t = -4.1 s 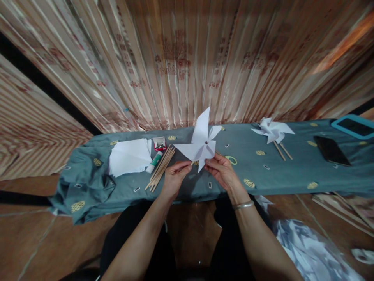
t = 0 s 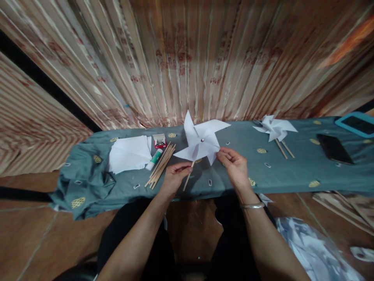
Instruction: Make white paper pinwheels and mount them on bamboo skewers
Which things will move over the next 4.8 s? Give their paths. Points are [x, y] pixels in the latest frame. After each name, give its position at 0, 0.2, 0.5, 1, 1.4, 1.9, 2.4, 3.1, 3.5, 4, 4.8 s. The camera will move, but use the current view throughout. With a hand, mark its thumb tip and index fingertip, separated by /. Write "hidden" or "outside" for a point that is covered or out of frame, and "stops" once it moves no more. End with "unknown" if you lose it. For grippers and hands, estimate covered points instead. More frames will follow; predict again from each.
white paper pinwheel on a bamboo skewer: [201, 143] [200, 143] [198, 142] [197, 142] [197, 142] [200, 144] [191, 138] [196, 135] [208, 147] [208, 147] [203, 144]
left hand: [195, 169]/[192, 165] [194, 168]/[192, 164] [194, 167]/[192, 163] [194, 168]/[192, 163] [195, 168]/[193, 164] [197, 169]/[195, 166] [192, 165]/[190, 161] [194, 169]/[191, 165] [198, 178]/[194, 174] stops
right hand: [216, 153]/[218, 149] [213, 155]/[214, 151] [209, 157]/[210, 153] [204, 159]/[206, 155] [204, 161]/[205, 157] [200, 160]/[198, 163] [185, 180]/[190, 187] [198, 169]/[202, 178] [236, 150]/[237, 146] [227, 153]/[228, 150] [216, 157]/[215, 154]

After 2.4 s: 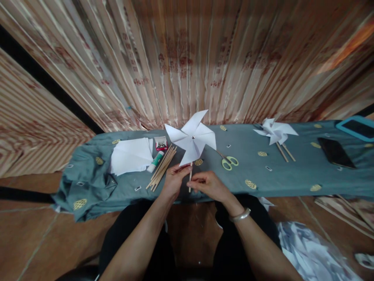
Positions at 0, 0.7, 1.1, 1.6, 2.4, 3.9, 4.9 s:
white paper pinwheel on a bamboo skewer: [193, 140] [197, 138] [209, 149] [210, 150] [204, 147] stops
left hand: [194, 167]/[192, 163] [196, 171]/[193, 167] [199, 180]/[195, 176] stops
right hand: [187, 183]/[191, 189] [200, 172]/[203, 181] [237, 153]/[238, 149] [229, 156]/[229, 152] [217, 160]/[216, 157] [226, 156]/[228, 151] [217, 160]/[216, 159]

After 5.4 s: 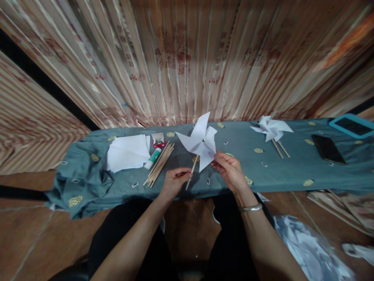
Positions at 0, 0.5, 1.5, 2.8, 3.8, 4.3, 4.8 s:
white paper pinwheel on a bamboo skewer: [202, 144] [204, 145] [209, 148] [205, 144] [194, 142] [193, 143] [199, 145]
left hand: [195, 175]/[192, 171] [194, 176]/[192, 172] [196, 179]/[194, 175] [197, 176]/[195, 173] [188, 183]/[185, 177] [186, 180]/[184, 176] [190, 182]/[188, 177]
right hand: [215, 156]/[213, 156] [225, 149]/[219, 150] [220, 151]/[218, 152] [208, 155]/[209, 161] [227, 149]/[227, 142] [221, 156]/[218, 147] [218, 163]/[214, 158]

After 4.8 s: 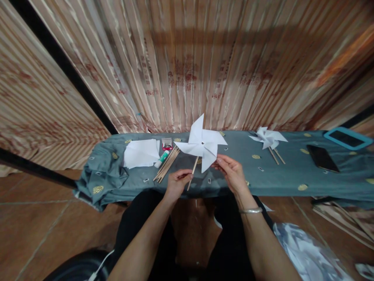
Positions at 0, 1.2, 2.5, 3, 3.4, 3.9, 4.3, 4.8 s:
white paper pinwheel on a bamboo skewer: [202, 146] [208, 149] [204, 149] [206, 150] [204, 149] [199, 148] [205, 153] [203, 153]
right hand: [217, 159]/[214, 157] [204, 161]/[203, 168] [217, 157]/[216, 157] [216, 158]/[217, 157] [208, 160]/[208, 162] [217, 161]/[214, 162] [225, 155]/[225, 153] [217, 158]/[217, 157]

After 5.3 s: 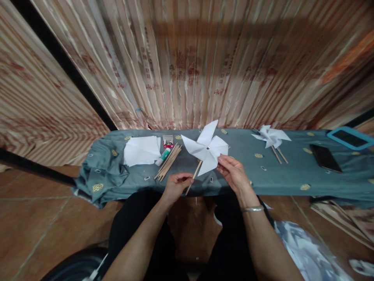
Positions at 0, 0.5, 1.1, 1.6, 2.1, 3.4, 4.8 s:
right hand: [218, 159]/[218, 156] [212, 161]/[213, 163] [214, 162]/[210, 164] [222, 155]/[222, 151] [216, 159]/[218, 154] [208, 161]/[208, 159] [217, 155]/[218, 153]

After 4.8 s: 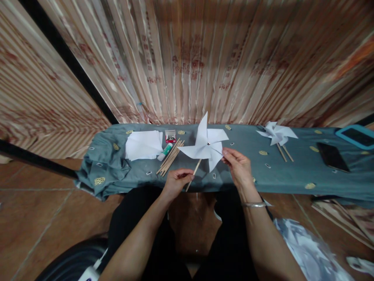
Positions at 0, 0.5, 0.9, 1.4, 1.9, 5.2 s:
white paper pinwheel on a bamboo skewer: [207, 147] [205, 146] [203, 145] [203, 145] [192, 141] [215, 132]
left hand: [197, 177]/[194, 173] [197, 176]/[194, 173] [197, 176]/[194, 172] [196, 176]/[194, 173] [191, 172]/[189, 169] unknown
right hand: [222, 151]/[222, 149] [219, 152]/[219, 151] [212, 155]/[213, 154] [205, 156]/[207, 160] [200, 151]/[198, 156] [128, 164]/[131, 168]

